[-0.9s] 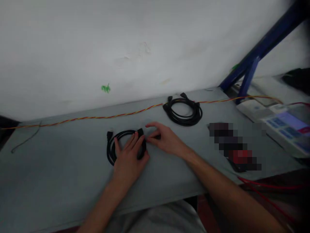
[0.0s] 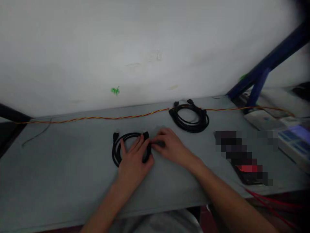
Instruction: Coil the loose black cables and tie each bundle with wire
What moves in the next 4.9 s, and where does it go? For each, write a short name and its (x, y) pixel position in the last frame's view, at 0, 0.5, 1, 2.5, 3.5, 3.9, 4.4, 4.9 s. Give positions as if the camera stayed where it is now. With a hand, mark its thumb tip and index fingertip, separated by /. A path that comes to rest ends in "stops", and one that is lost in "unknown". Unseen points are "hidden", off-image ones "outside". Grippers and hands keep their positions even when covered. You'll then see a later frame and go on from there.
coiled black HDMI cable: (131, 153) (131, 152) (131, 152) (135, 152) (149, 153) stops
left hand: (149, 154)/(150, 140) (149, 155)/(150, 140) (149, 155)/(150, 140) (144, 156)/(145, 134) (148, 135)/(149, 134) (148, 135)/(149, 133) (148, 133)/(149, 133) (150, 133)/(151, 134)
right hand: (153, 144)/(151, 143) (152, 150)/(148, 153) (153, 152)/(151, 151) (151, 144)/(147, 142) (155, 135)/(149, 135) (155, 135)/(149, 134) stops

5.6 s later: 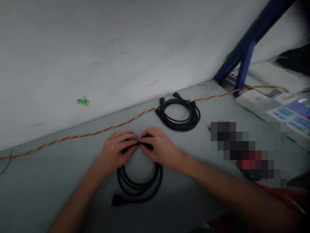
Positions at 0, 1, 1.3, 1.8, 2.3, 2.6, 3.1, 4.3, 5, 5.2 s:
coiled black HDMI cable: (139, 173) (139, 173) (138, 172) (137, 175) (137, 174) (134, 176) (135, 176) (148, 167) (147, 164) (147, 164)
thin black wire tie: (7, 166) (7, 166) (7, 166) (7, 166) (10, 174) (63, 151) hidden (141, 137) (151, 131) (151, 130)
left hand: (136, 146)/(139, 144) (110, 135)/(111, 117) (54, 149)/(45, 135) (10, 171)/outside (10, 178)/outside (53, 160)/(55, 159) (119, 180)/(120, 170) (124, 188)/(142, 177) (138, 182)/(144, 179) (135, 183)/(143, 178)
right hand: (141, 146)/(137, 145) (141, 146)/(137, 143) (141, 146)/(138, 142) (140, 145)/(139, 136) (141, 142)/(138, 135) (141, 146)/(134, 138) (145, 151)/(142, 153) (147, 143)/(143, 145) (151, 135)/(149, 138) (150, 135)/(148, 138)

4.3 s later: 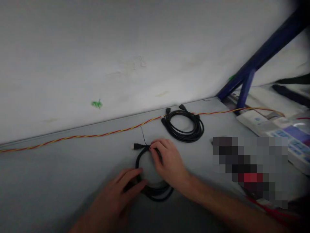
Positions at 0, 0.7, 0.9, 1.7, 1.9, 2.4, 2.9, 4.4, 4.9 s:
coiled black HDMI cable: (154, 173) (153, 170) (153, 170) (148, 165) (144, 166) (143, 172) (144, 171) (145, 168) (145, 168)
thin black wire tie: (146, 142) (158, 138) (158, 137) (166, 148) (162, 153) (152, 168) (142, 182) (145, 189) (143, 185)
left hand: (128, 192)/(148, 183) (142, 187)/(148, 185) (139, 188)/(148, 184) (145, 184)/(148, 183) (150, 192)/(152, 188) (129, 190)/(146, 189) (144, 200)/(151, 187) (147, 194)/(150, 185) (144, 195)/(149, 187)
right hand: (153, 150)/(150, 151) (159, 142)/(156, 144) (158, 142)/(156, 145) (169, 159)/(164, 160) (157, 189)/(150, 193) (161, 181)/(155, 189) (153, 183)/(149, 189) (163, 217)/(153, 208) (159, 201)/(147, 191)

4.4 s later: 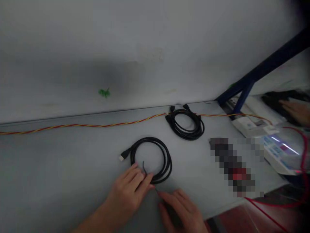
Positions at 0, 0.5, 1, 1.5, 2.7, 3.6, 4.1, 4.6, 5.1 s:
thin black wire tie: (150, 179) (149, 176) (146, 171) (148, 172) stops
right hand: (166, 204)/(158, 197) (164, 190)/(155, 181) (152, 171)/(149, 170) (163, 180)/(155, 178) (158, 182)/(159, 180) (155, 183)/(158, 188) (160, 183)/(160, 184) (161, 179)/(157, 182) (160, 171)/(161, 168)

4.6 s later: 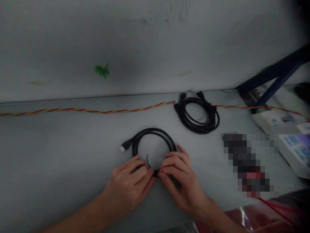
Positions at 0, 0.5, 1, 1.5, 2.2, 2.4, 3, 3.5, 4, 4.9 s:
thin black wire tie: (150, 166) (151, 166) (151, 166) (150, 165) (148, 166) (151, 169) (152, 177) (152, 175) (151, 177) hidden
left hand: (154, 176)/(156, 172) (155, 176)/(156, 172) (154, 175)/(156, 172) (154, 176)/(156, 172) (153, 178)/(155, 174) (153, 183)/(156, 175) (149, 180)/(153, 177) (150, 180)/(153, 177) (148, 180)/(152, 179) (147, 180)/(149, 181)
right hand: (164, 173)/(160, 177) (163, 165)/(165, 162) (167, 182)/(157, 173) (165, 173)/(158, 169) (157, 163)/(147, 161) (156, 162)/(155, 165) (159, 191)/(152, 191) (158, 182)/(151, 169) (154, 179)/(152, 175) (155, 181)/(155, 180)

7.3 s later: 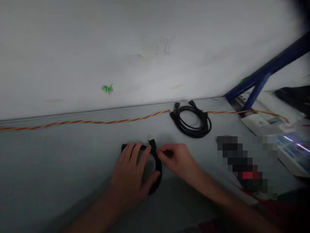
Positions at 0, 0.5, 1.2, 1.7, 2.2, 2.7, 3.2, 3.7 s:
coiled black HDMI cable: (142, 170) (142, 169) (143, 170) (142, 167) (140, 167) (139, 163) stops
left hand: (155, 172)/(151, 148) (147, 164)/(150, 153) (147, 160)/(149, 155) (148, 154)/(149, 151) (147, 155)/(152, 156) (149, 151)/(153, 152) (149, 150)/(155, 147) (146, 148)/(155, 148)
right hand: (158, 151)/(158, 158) (161, 153)/(157, 154) (158, 151)/(154, 153) (158, 152)/(153, 153) (156, 151)/(151, 152) (158, 150)/(155, 152) (158, 149)/(155, 151) (159, 149)/(158, 153)

